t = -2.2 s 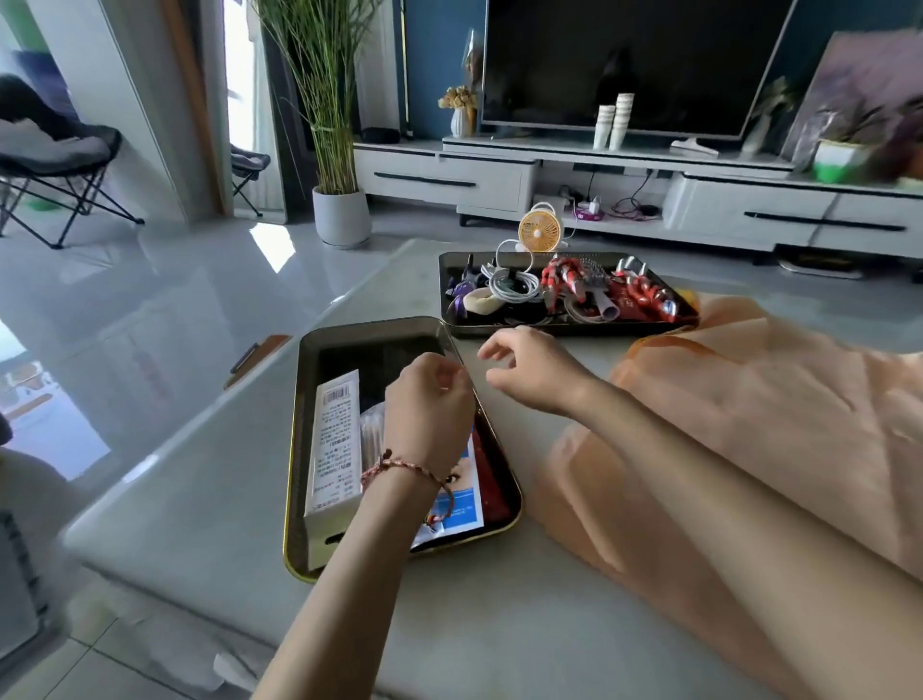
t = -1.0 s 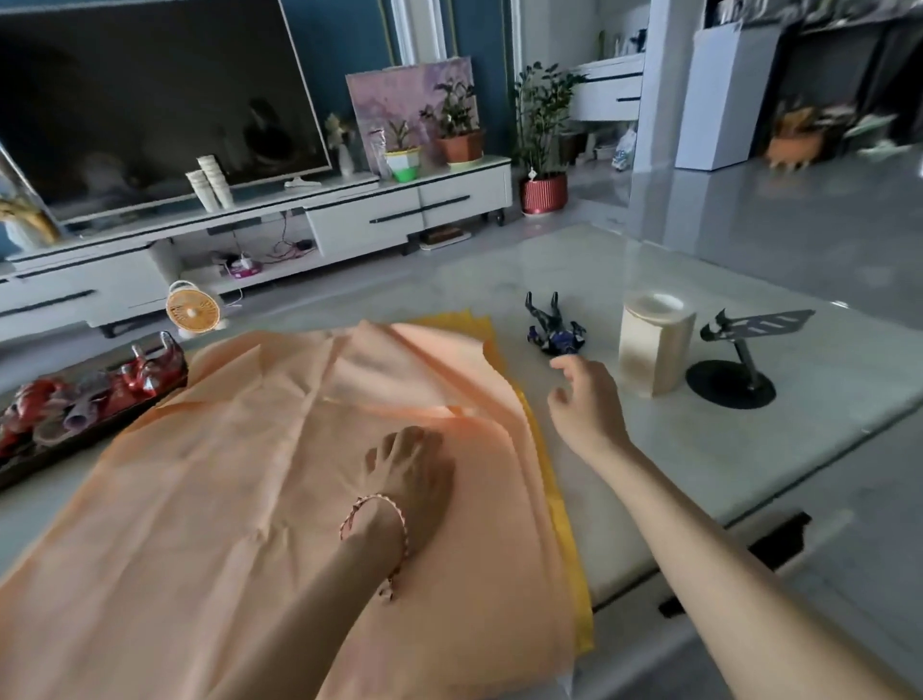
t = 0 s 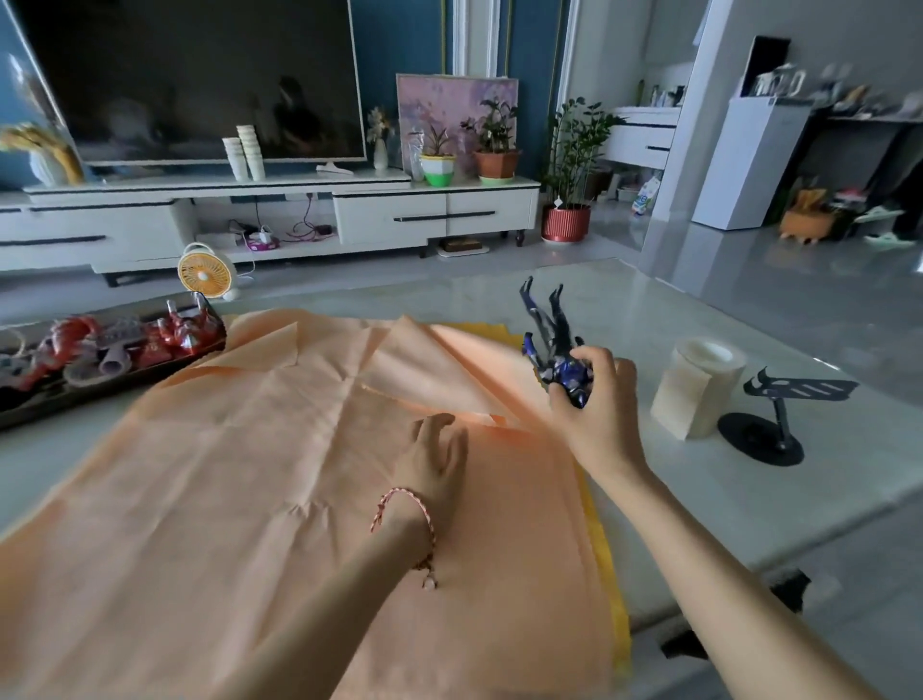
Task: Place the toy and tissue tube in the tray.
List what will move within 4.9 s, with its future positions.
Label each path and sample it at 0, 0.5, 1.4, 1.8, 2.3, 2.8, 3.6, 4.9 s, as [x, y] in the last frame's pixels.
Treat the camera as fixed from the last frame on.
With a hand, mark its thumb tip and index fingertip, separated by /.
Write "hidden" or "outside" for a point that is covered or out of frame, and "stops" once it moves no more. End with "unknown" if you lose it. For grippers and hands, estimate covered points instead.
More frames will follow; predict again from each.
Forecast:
dark blue action figure: [560, 358] [133, 514] outside outside [118, 314] [140, 315] [134, 331] [134, 331]
beige cylindrical tissue tube: [697, 388] [697, 388] [697, 388] [697, 388] [697, 388] [697, 388] [697, 388] [274, 449]
left hand: [458, 424]/[454, 412] [36, 449]/[67, 455] outside outside outside outside [417, 491]/[440, 475] [207, 425]/[230, 432]
right hand: [558, 384]/[571, 353] [81, 590]/[114, 490] outside outside [72, 315]/[103, 305] [90, 332]/[128, 309] [630, 410]/[630, 382] [323, 388]/[335, 448]

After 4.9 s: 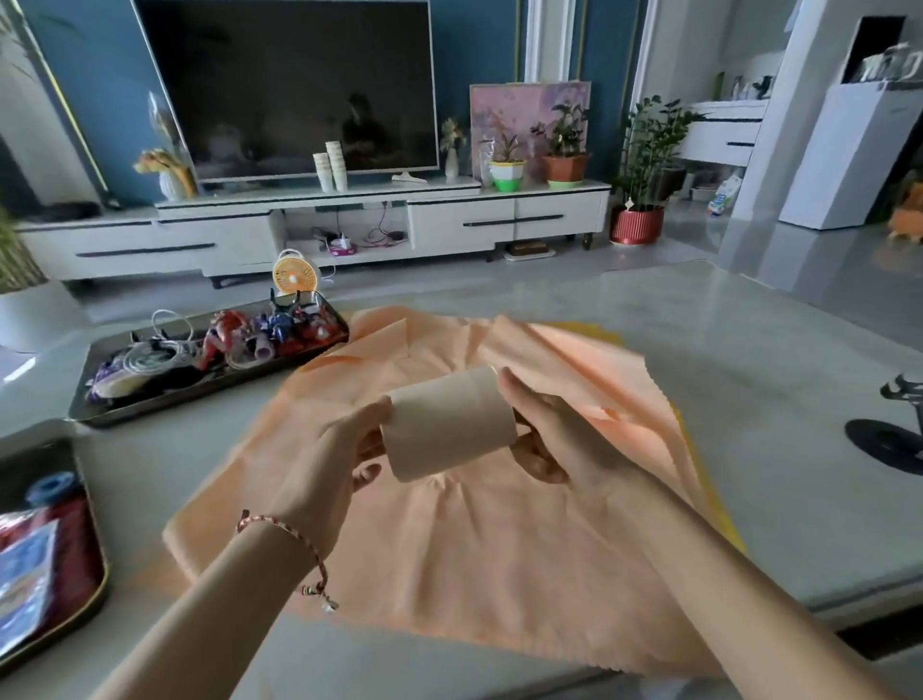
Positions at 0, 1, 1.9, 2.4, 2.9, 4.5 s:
beige cylindrical tissue tube: [448, 421] [266, 398] [187, 299] [176, 319] stops
left hand: [388, 400]/[405, 407] [227, 386]/[227, 421] [149, 320]/[157, 329] [126, 300]/[135, 307] [405, 339]/[414, 331] unknown
right hand: [491, 372]/[494, 425] [285, 386]/[298, 349] [160, 288]/[172, 268] [140, 291]/[167, 268] [466, 328]/[477, 348] unknown

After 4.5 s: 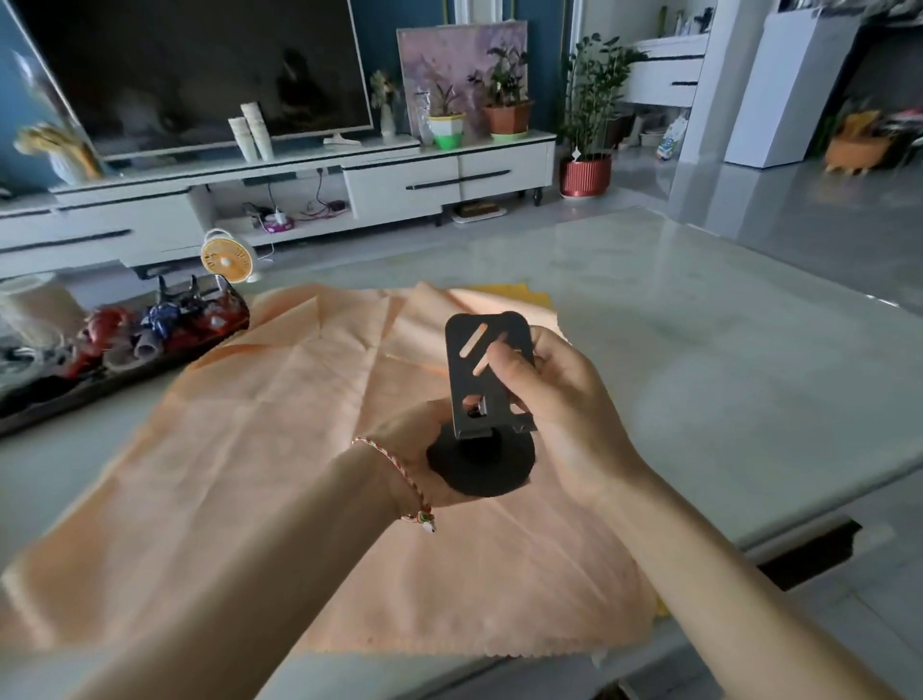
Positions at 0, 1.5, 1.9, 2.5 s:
black folding phone stand: hidden [255, 451] [100, 383] [184, 253]

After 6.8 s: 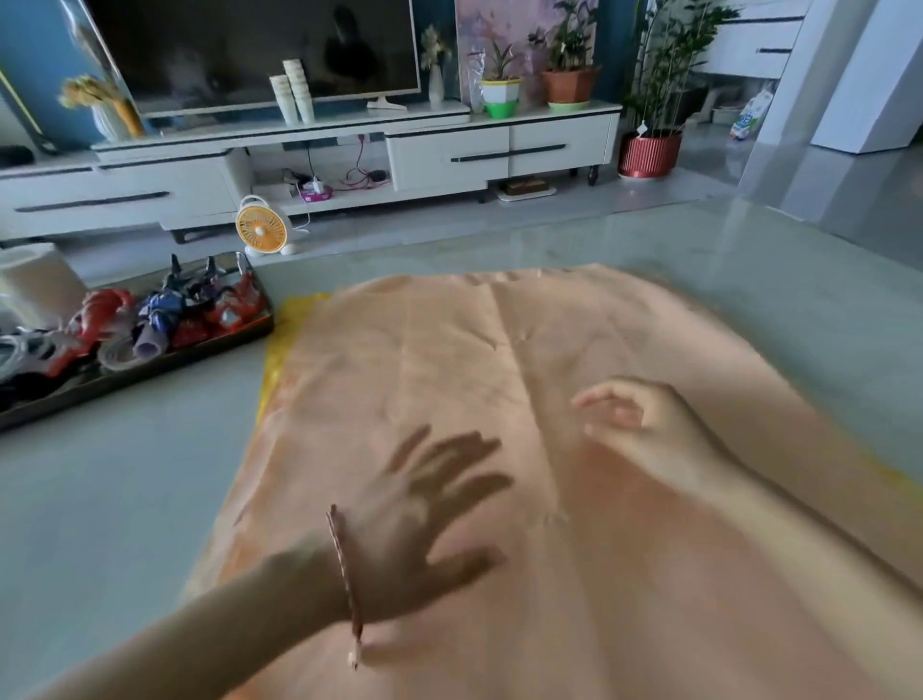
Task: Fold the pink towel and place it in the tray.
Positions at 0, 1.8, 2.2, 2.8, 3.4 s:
peach-pink towel: [526, 462] [551, 571] [524, 532] [505, 460] [522, 462]
left hand: [507, 548]/[501, 480] [348, 626]/[306, 634] [355, 479]/[321, 481] [389, 367]/[374, 362] [501, 502]/[485, 427]
right hand: [583, 432]/[568, 410] [820, 617]/outside [710, 449]/[751, 466] [639, 350]/[640, 365] [486, 442]/[488, 401]

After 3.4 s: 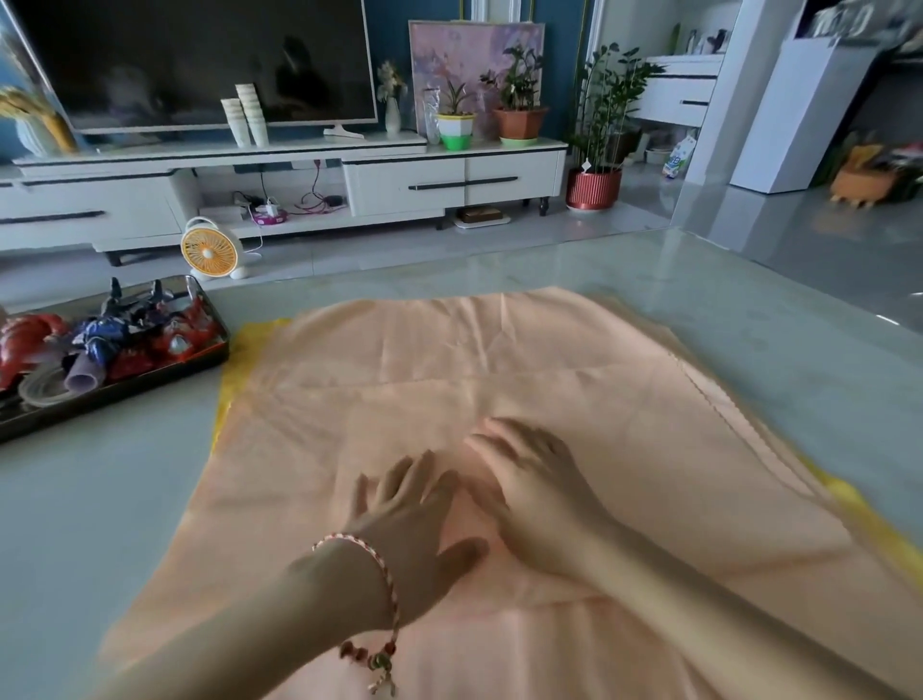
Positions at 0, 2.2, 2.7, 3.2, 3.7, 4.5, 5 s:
peach-pink towel: [498, 483] [628, 459] [627, 500] [663, 488] [677, 510] [672, 493] [613, 507]
left hand: [477, 526]/[457, 450] [624, 389]/[610, 321] [729, 550]/[709, 460] [554, 569]/[596, 477] [566, 595]/[593, 516] [557, 538]/[581, 498] unknown
right hand: [460, 466]/[459, 423] [746, 466]/[707, 453] [758, 481]/[776, 471] [811, 509]/[792, 467] [710, 519]/[676, 467] [652, 583]/[643, 492] unknown

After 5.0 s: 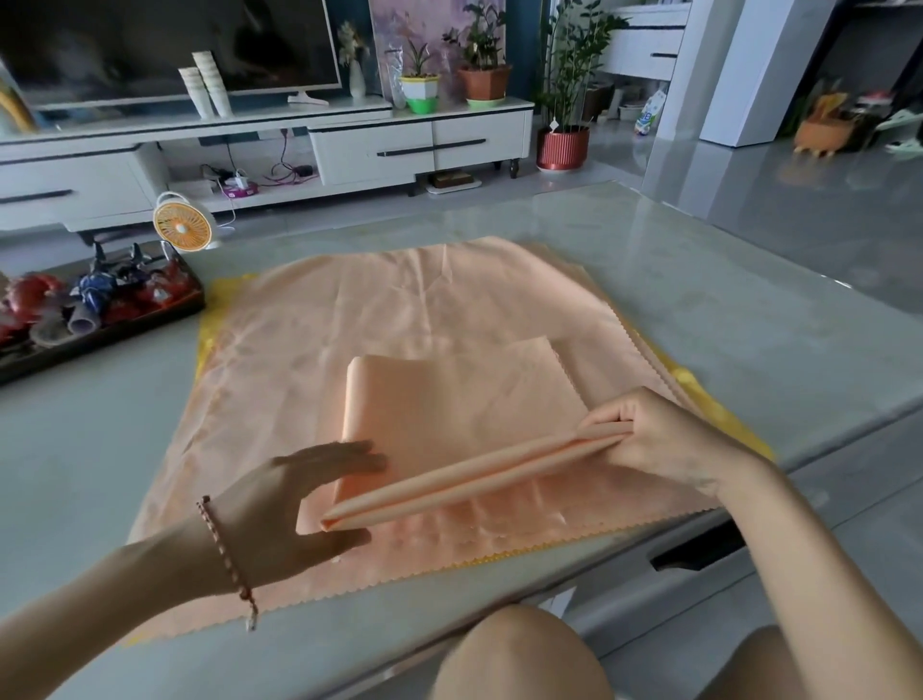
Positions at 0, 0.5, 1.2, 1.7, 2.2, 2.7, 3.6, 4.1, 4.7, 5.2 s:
peach-pink towel: [490, 382] [458, 397] [435, 395] [443, 400] [407, 350] [321, 286] [326, 432] [320, 434] [206, 479] outside

